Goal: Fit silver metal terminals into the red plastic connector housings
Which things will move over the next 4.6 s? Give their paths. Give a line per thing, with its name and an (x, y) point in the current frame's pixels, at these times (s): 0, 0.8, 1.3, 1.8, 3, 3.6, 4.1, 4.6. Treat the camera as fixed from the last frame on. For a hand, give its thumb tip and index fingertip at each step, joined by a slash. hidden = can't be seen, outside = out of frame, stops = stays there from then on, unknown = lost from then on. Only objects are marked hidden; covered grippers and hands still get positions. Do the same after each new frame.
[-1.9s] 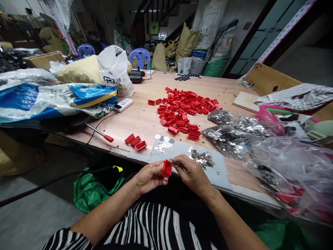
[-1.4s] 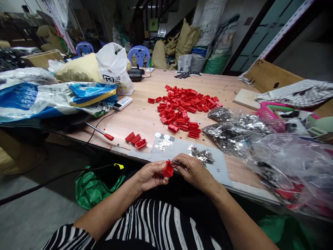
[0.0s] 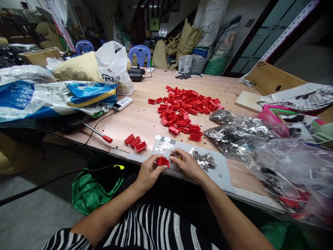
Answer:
small yellow-handled metal pick tool: (178, 156) (179, 147) (174, 161) (177, 168) (171, 167) stops
left hand: (167, 166)/(167, 159) (160, 158)/(160, 149) (161, 156)/(162, 147) (166, 163)/(169, 153) (166, 168)/(169, 156) (165, 168)/(167, 159) stops
right hand: (171, 157)/(172, 157) (173, 149)/(173, 151) (171, 161)/(170, 163) (173, 172)/(170, 173) (173, 169)/(169, 168) (171, 168)/(168, 168) stops

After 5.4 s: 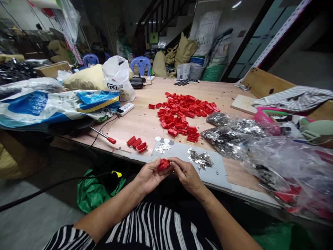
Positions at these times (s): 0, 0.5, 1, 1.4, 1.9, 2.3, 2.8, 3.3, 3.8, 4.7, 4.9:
red plastic connector housing: (164, 165) (163, 164) (159, 159) (143, 149) (140, 148) stops
red plastic connector housing: (173, 132) (173, 132) (173, 132) (172, 132) (161, 148) (159, 161) (159, 161) (159, 162) (161, 164) (164, 167) (163, 166)
small yellow-handled metal pick tool: hidden hidden (167, 157) (171, 156) (176, 154) (180, 153) (172, 145) hidden hidden (184, 156) (179, 154)
small bunch of silver metal terminals: hidden hidden hidden hidden hidden hidden hidden hidden (189, 153) (178, 157) (176, 156)
left hand: (161, 157)/(164, 160) (159, 158)/(163, 159) (158, 156)/(157, 156) (145, 150)/(143, 145) (153, 154)/(148, 142) (163, 166)/(161, 157) (163, 166)/(161, 157) (162, 167)/(160, 159) (164, 169)/(161, 161) (167, 171)/(165, 163) (167, 171)/(164, 163)
right hand: (171, 164)/(164, 160) (170, 160)/(164, 161) (165, 158)/(163, 151) (175, 141)/(172, 136) (166, 152)/(161, 150) (174, 153)/(172, 152) (171, 147)/(171, 147) (196, 146)/(195, 147) (193, 154)/(191, 155) (184, 157)/(180, 155) (180, 156)/(176, 154)

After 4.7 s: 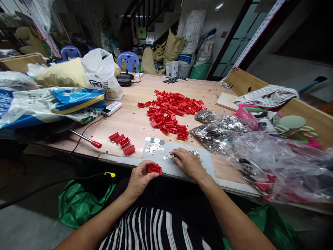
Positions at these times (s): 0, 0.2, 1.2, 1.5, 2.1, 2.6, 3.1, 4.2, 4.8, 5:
red plastic connector housing: (155, 169) (153, 169) (156, 160) (164, 162) (165, 166) (157, 165) (151, 163) (156, 172) (150, 165) (148, 163)
small yellow-handled metal pick tool: (174, 155) (169, 154) (176, 149) (175, 153) (176, 156) (170, 152) (169, 159) (169, 165) (165, 147) (165, 146)
small bunch of silver metal terminals: (169, 157) (167, 156) hidden hidden hidden hidden (175, 154) stops
left hand: (158, 173)/(155, 165) (157, 173)/(154, 164) (161, 160)/(158, 153) (165, 152)/(164, 155) (169, 156)/(166, 160) (161, 159)/(158, 158) (158, 167)/(155, 159) (160, 173)/(160, 166) (157, 169)/(153, 161) (155, 167)/(151, 158)
right hand: (175, 157)/(171, 154) (170, 155)/(167, 153) (172, 151)/(171, 152) (170, 154)/(170, 155) (170, 157)/(170, 157) (168, 155)/(168, 156) (164, 161)/(163, 162) (160, 168)/(162, 164) (165, 149)/(164, 148) (165, 149)/(164, 149)

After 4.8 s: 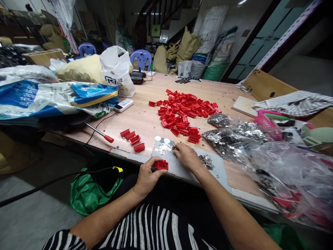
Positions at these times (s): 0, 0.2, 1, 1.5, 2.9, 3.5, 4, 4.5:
small yellow-handled metal pick tool: (175, 148) (175, 147) (174, 166) (175, 165) (171, 169) (169, 167) (171, 166) (174, 166)
left hand: (167, 170)/(163, 161) (165, 167)/(162, 158) (165, 165)/(165, 152) (164, 167)/(165, 156) (162, 168)/(167, 159) (163, 166)/(162, 157) (158, 158)/(160, 158) (159, 158)/(159, 159)
right hand: (175, 150)/(174, 150) (175, 150)/(174, 150) (169, 169)/(168, 170) (174, 167)/(168, 162) (169, 169)/(164, 168) (170, 168)/(164, 164) (169, 168)/(163, 157) (166, 165)/(164, 160)

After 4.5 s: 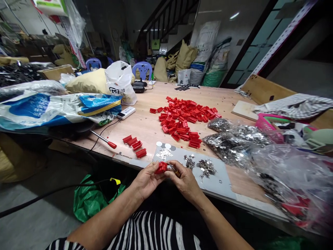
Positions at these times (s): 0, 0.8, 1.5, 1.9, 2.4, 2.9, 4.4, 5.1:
red plastic connector housing: (162, 167) (146, 148) (149, 148) stops
red plastic connector housing: (175, 137) (176, 136) (162, 167) (158, 165) (155, 165) (159, 167) (163, 170) (163, 172)
small yellow-handled metal pick tool: (174, 170) hidden hidden (175, 153) (173, 152) (173, 162) (184, 161) (176, 173)
left hand: (160, 163)/(160, 164) (149, 158)/(145, 147) (165, 170)/(164, 160) (161, 170)/(158, 160) (160, 170)/(158, 160) (164, 172)/(160, 162) (167, 176)/(164, 167) (168, 176)/(166, 167)
right hand: (167, 170)/(165, 165) (179, 145)/(177, 139) (172, 174)/(165, 168) (174, 155)/(173, 154) (172, 157)/(172, 156) (166, 162)/(167, 165) (184, 162)/(184, 163) (171, 173)/(169, 174)

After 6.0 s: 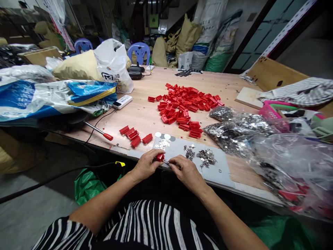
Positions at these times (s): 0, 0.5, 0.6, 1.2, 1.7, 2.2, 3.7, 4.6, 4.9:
red plastic connector housing: (160, 158) (161, 158) (160, 157) (161, 158) (156, 157) (149, 153) (150, 156) (146, 145) (146, 145)
red plastic connector housing: (195, 135) (195, 135) (195, 135) (195, 135) (195, 135) (195, 135) (195, 135) (194, 141) (183, 156)
small yellow-handled metal pick tool: (170, 164) (167, 164) (166, 162) (170, 162) (174, 162) hidden (170, 149) (184, 149) (189, 149)
left hand: (161, 162)/(166, 152) (162, 162)/(167, 153) (162, 162)/(167, 153) (162, 163)/(168, 153) (161, 160)/(160, 150) (145, 148)/(151, 148) (147, 153)/(147, 152) (151, 154)/(148, 144) (177, 161)/(174, 149)
right hand: (171, 164)/(168, 163) (169, 164)/(167, 165) (169, 163)/(166, 164) (166, 163)/(163, 163) (173, 163)/(169, 161) (159, 157)/(155, 145) (167, 153)/(166, 145) (196, 137)/(194, 133) (185, 151)/(182, 145)

